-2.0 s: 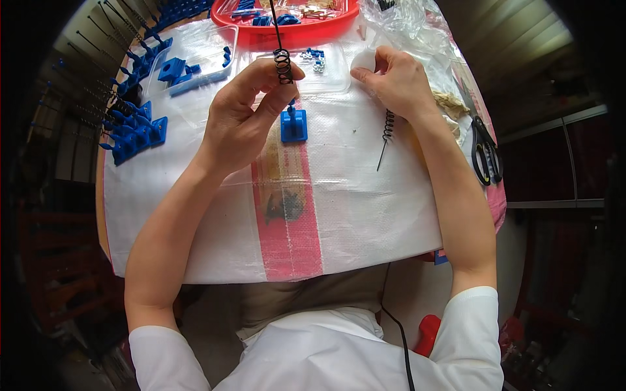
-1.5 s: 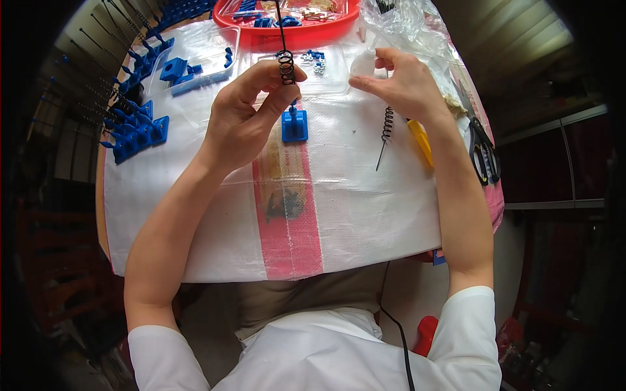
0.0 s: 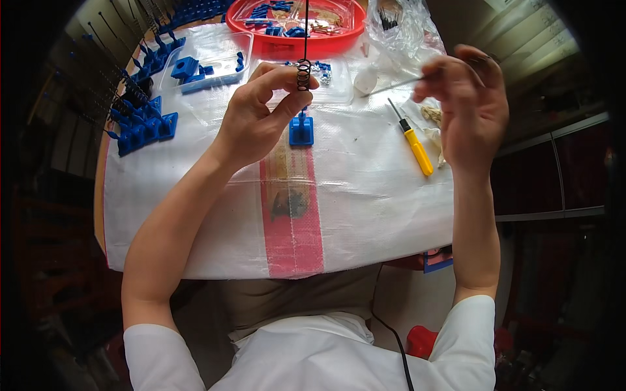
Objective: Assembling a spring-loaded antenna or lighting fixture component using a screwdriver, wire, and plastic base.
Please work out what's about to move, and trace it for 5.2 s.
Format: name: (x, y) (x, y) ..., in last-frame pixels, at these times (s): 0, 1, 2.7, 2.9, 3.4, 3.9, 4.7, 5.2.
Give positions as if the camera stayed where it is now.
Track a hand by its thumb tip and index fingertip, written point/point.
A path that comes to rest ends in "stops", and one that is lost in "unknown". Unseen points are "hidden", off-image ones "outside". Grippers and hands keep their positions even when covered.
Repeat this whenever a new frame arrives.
bare black coiled wire: (458, 70) (414, 125) (413, 126) (417, 124) (416, 123) (415, 123) (410, 126) (409, 126)
right hand: (448, 75)/(455, 51) (371, 124)/(374, 108) stops

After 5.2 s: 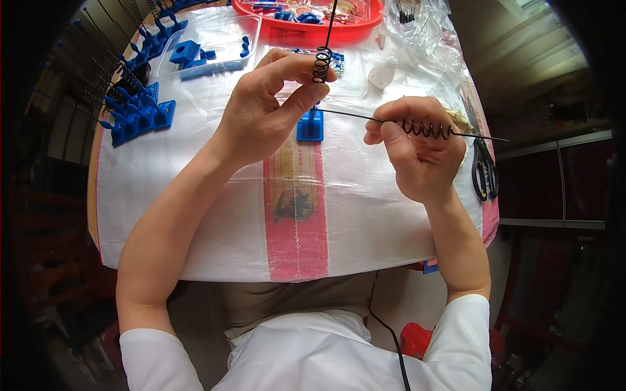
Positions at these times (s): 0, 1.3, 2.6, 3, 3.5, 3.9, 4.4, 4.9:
bare black coiled wire: (427, 129) (432, 95) (427, 91) (426, 91) (433, 93) stops
right hand: (381, 126)/(385, 110) (408, 91)/(397, 86) (403, 86)/(393, 83) (402, 86)/(392, 84) (411, 88)/(400, 84) (409, 92)/(396, 86) unknown

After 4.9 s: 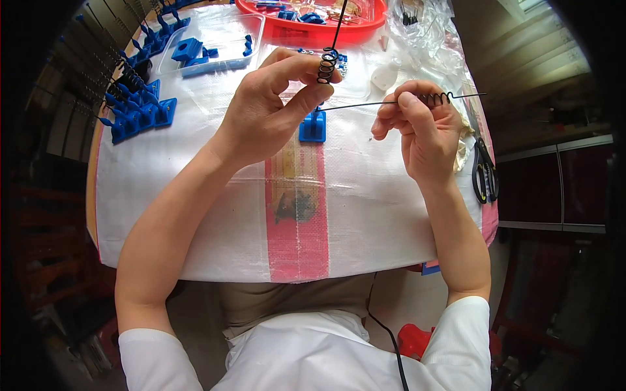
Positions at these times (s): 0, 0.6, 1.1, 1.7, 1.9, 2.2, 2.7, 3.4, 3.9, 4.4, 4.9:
black coiled antenna with blue tip: (327, 65) (327, 65) (326, 65) (326, 66) (324, 66) (319, 65) (326, 65) (330, 64) (332, 63) (332, 64) (369, 55)
bare black coiled wire: (432, 99) (433, 98) (434, 98) (442, 100) (466, 104) (533, 138) (414, 156) hidden hidden hidden hidden
left hand: (329, 95)/(339, 79) (327, 93)/(337, 79) (327, 92)/(336, 78) (326, 90)/(336, 78) (325, 91)/(335, 79) (322, 92)/(331, 78) (328, 92)/(337, 78) (330, 92)/(337, 75) (330, 92)/(340, 75) (332, 92)/(338, 61) (310, 112)/(326, 82)

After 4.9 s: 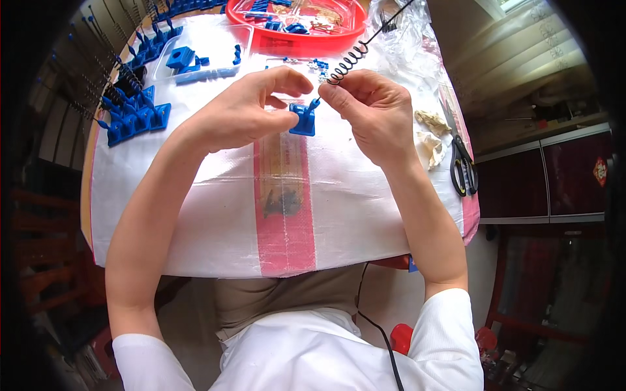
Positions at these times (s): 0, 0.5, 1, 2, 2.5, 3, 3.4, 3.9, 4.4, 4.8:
black coiled antenna with blue tip: (348, 63) (361, 67) (364, 70) (357, 78) (358, 81) (358, 81) (359, 80) (360, 81) (367, 84) (372, 85)
blue plastic antenna base: (303, 121) (304, 131) (295, 139) (289, 149) (289, 148) (289, 148) (289, 148) (289, 147) (283, 140) (285, 141)
left hand: (296, 115)/(310, 87) (320, 121)/(322, 109) (311, 123)/(315, 117) (305, 128)/(310, 127) stops
right hand: (326, 89)/(327, 89) (339, 95)/(335, 90) (335, 104)/(329, 93) (326, 116)/(317, 103) (323, 117)/(315, 106) (322, 118)/(314, 107) (322, 118)/(315, 107) (323, 118)/(315, 107) (321, 123)/(316, 108) (319, 126)/(314, 109)

